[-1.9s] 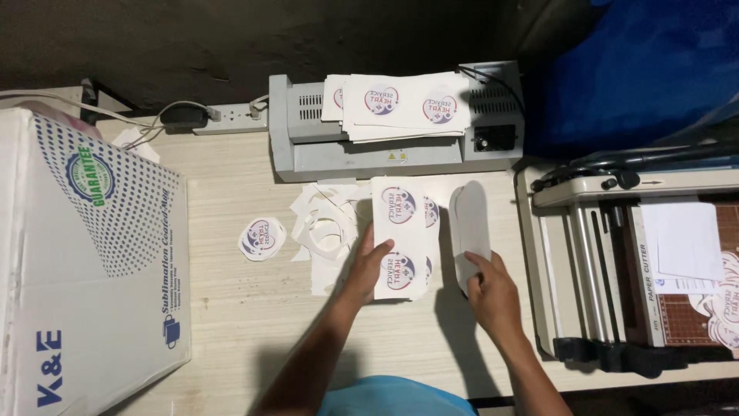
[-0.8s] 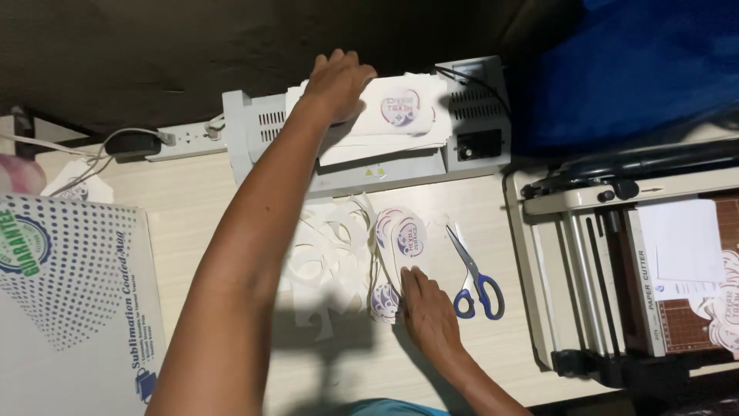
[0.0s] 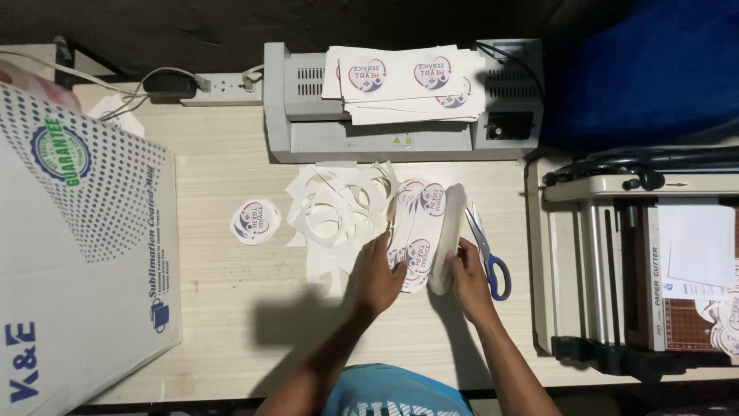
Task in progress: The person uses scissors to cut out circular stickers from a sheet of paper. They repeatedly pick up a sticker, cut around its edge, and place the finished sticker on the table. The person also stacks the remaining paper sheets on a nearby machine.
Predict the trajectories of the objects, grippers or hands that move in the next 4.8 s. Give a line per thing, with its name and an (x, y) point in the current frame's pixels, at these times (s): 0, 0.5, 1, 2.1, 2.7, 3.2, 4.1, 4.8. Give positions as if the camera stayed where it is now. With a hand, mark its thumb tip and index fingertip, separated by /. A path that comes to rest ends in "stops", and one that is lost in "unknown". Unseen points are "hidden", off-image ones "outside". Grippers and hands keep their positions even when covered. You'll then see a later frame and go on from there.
blue-handled scissors: (486, 257) (486, 257) (486, 257) (491, 258) (488, 273) (397, 349) (351, 367) (370, 322)
stack of oval sticker strips: (447, 237) (453, 234) (446, 237) (425, 241) stops
heart logo sticker: hidden hidden hidden (413, 266) (322, 285) (267, 326) (248, 367) (293, 317)
heart logo sticker: hidden hidden hidden (419, 204) (324, 213) (319, 250) (334, 308) (358, 256)
left hand: (405, 264)/(387, 232) (448, 292)/(446, 253) (436, 281)/(432, 245) (413, 252)/(400, 255) (319, 273)/(315, 233) (276, 297)/(293, 256) (264, 346)/(306, 310) (315, 301)/(337, 254)
right hand: (450, 255)/(454, 239) (458, 261)/(459, 244) (453, 260)/(457, 239) (480, 287)/(503, 277) (512, 285)/(469, 284) (375, 383)/(387, 360) outside/(354, 402) (359, 350)/(368, 344)

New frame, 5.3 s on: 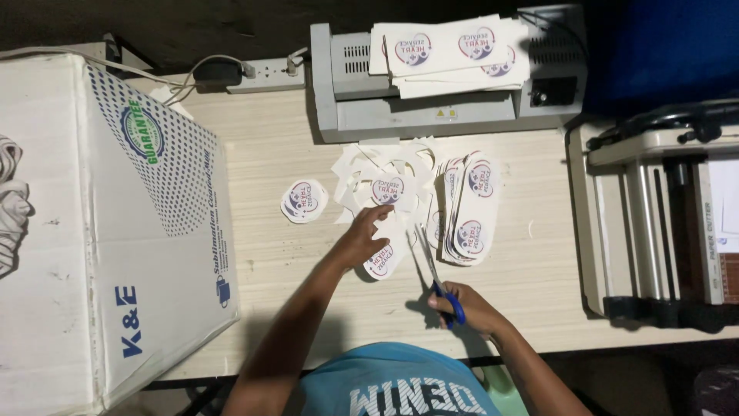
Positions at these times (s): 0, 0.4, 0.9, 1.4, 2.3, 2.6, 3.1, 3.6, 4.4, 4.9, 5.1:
blue-handled scissors: (436, 281) (443, 245) (407, 284) (390, 287) (411, 290) (419, 289) (384, 294) (395, 281) (418, 273) (414, 248) (416, 250)
heart logo sticker: (380, 259) (392, 276) (351, 247) (354, 243) (354, 247) (353, 247) (342, 234) (353, 239) (367, 232) (341, 228) (304, 208)
left hand: (389, 243)/(392, 208) (389, 262)/(379, 227) (361, 255)/(355, 234) (364, 252)/(361, 235) (361, 259)/(356, 229) (359, 262)/(354, 226) (354, 238)/(363, 232) (366, 246)/(362, 213) (377, 243)/(373, 218) (341, 236)/(341, 229) (303, 219)/(291, 205)
right hand: (427, 301)/(433, 304) (415, 266)/(424, 255) (392, 315)/(396, 303) (375, 316)/(378, 307) (405, 322)/(414, 318) (418, 320)/(427, 319) (372, 324)/(382, 322) (381, 309)/(388, 304) (413, 298)/(419, 300) (397, 268)/(404, 270) (399, 268)/(407, 270)

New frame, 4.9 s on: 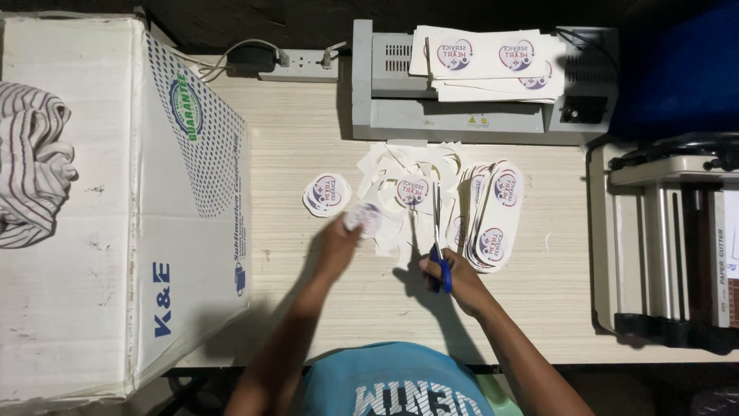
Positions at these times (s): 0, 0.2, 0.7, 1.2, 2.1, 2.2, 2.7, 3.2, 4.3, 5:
blue-handled scissors: (438, 245) (439, 246) (443, 258) (449, 261) (432, 265) (433, 265) (442, 265) (444, 266) (434, 268) (436, 273)
heart logo sticker: (363, 220) (327, 197) (317, 165) (317, 165) (331, 187) (332, 187) (328, 187) (328, 187) (327, 187) (317, 169)
small pile of round stickers: (327, 194) (327, 194) (327, 194) (327, 194) (327, 194) (327, 194) (327, 194) (327, 194) (327, 194) (316, 171)
left hand: (363, 227)/(361, 221) (326, 208)/(314, 193) (414, 199)/(406, 168) (327, 139)/(307, 115) (342, 208)/(331, 198) (344, 205)/(335, 197) (419, 192)/(411, 164) (349, 145)/(335, 126) (330, 206)/(324, 191) (321, 193)/(308, 170)
right hand: (421, 263)/(425, 266) (423, 263)/(428, 266) (428, 271)/(434, 276) (434, 273)/(440, 279) (417, 282)/(430, 286) (418, 281)/(429, 285) (426, 280)/(436, 285) (428, 278)/(439, 285) (418, 283)/(430, 287) (420, 288)/(431, 293)

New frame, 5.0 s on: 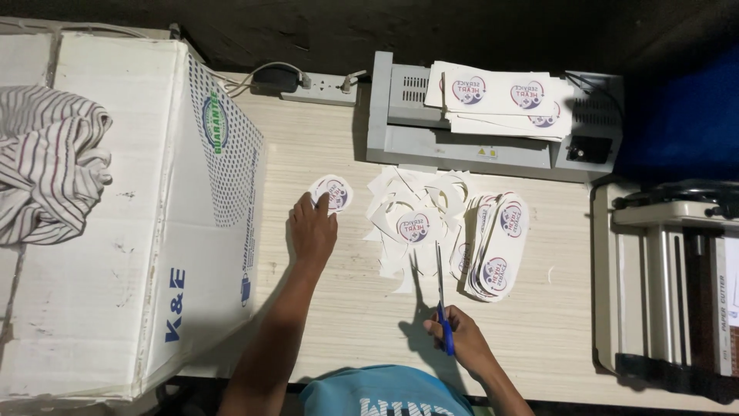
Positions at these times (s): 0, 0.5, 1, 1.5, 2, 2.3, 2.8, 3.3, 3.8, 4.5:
blue-handled scissors: (442, 307) (439, 302) (449, 300) (453, 297) (454, 293) (452, 293) (449, 299) stops
heart logo sticker: (333, 194) (317, 190) (315, 192) (315, 192) (330, 146) (310, 156) (320, 193) (360, 200) (354, 191) (356, 197)
small pile of round stickers: (331, 195) (316, 193) (318, 194) (318, 194) (318, 194) (318, 194) (318, 194) (350, 197) (353, 193) (355, 199)
left hand: (334, 218)/(324, 195) (327, 212)/(306, 189) (420, 237)/(409, 217) (340, 174)/(329, 159) (326, 159)/(327, 134) (305, 161)/(295, 139) (321, 203)/(305, 179) (360, 210)/(347, 183) (355, 214)/(339, 171) (365, 223)/(346, 180)
right hand: (425, 321)/(435, 328) (423, 317)/(434, 322) (432, 312)/(444, 319) (437, 310)/(448, 317) (438, 306)/(447, 313) (435, 306)/(445, 313) (433, 313)/(443, 321) stops

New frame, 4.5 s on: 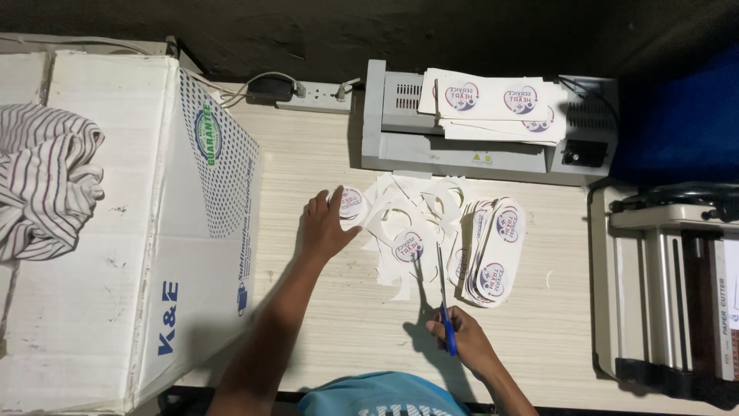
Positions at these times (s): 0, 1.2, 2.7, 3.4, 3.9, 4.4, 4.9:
blue-handled scissors: (445, 307) (441, 307) (440, 313) (421, 313) (423, 310) (434, 316) (423, 308)
heart logo sticker: (406, 246) (406, 246) (387, 250) (389, 273) (391, 273) (391, 276) (389, 253)
left hand: (358, 230)/(339, 188) (354, 231)/(344, 205) (380, 246)/(382, 249) (382, 268)/(385, 253) (385, 269)/(385, 251) (387, 270)/(385, 238) (382, 258)/(383, 235)
right hand: (428, 322)/(439, 328) (424, 322)/(435, 328) (423, 327)/(435, 333) (410, 340)/(413, 333) (411, 335)/(416, 334) (425, 338)/(433, 341) (414, 330)/(417, 332)

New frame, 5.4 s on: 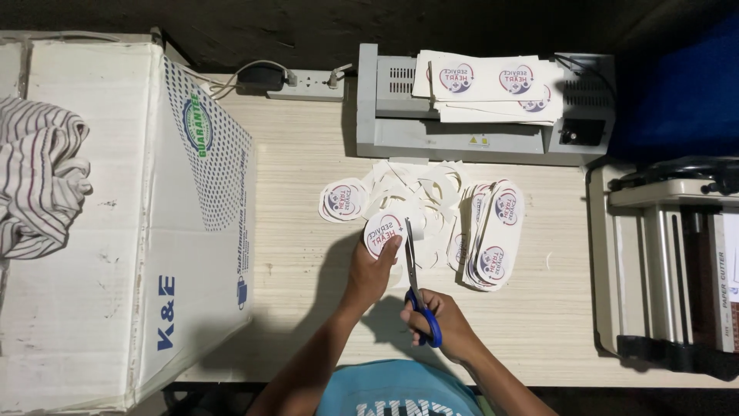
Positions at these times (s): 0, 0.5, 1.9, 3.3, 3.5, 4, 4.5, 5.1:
blue-handled scissors: (415, 292) (421, 283) (455, 284) (547, 232) (549, 233) (544, 235) (542, 233) (536, 231)
heart logo sticker: (385, 235) (393, 242) (387, 231) (351, 198) stops
left hand: (396, 238)/(394, 231) (407, 250)/(401, 224) (395, 242)/(388, 226) (386, 254)/(381, 234) (398, 254)/(394, 235) (419, 258)/(417, 238) (419, 263)/(417, 245) (379, 230)/(368, 202)
right hand: (402, 315)/(409, 316) (406, 305)/(412, 305) (456, 307)/(459, 307) (522, 242)/(538, 246) (525, 245)/(536, 248) (525, 245)/(538, 246) (531, 248)/(541, 243) (526, 251)/(540, 239)

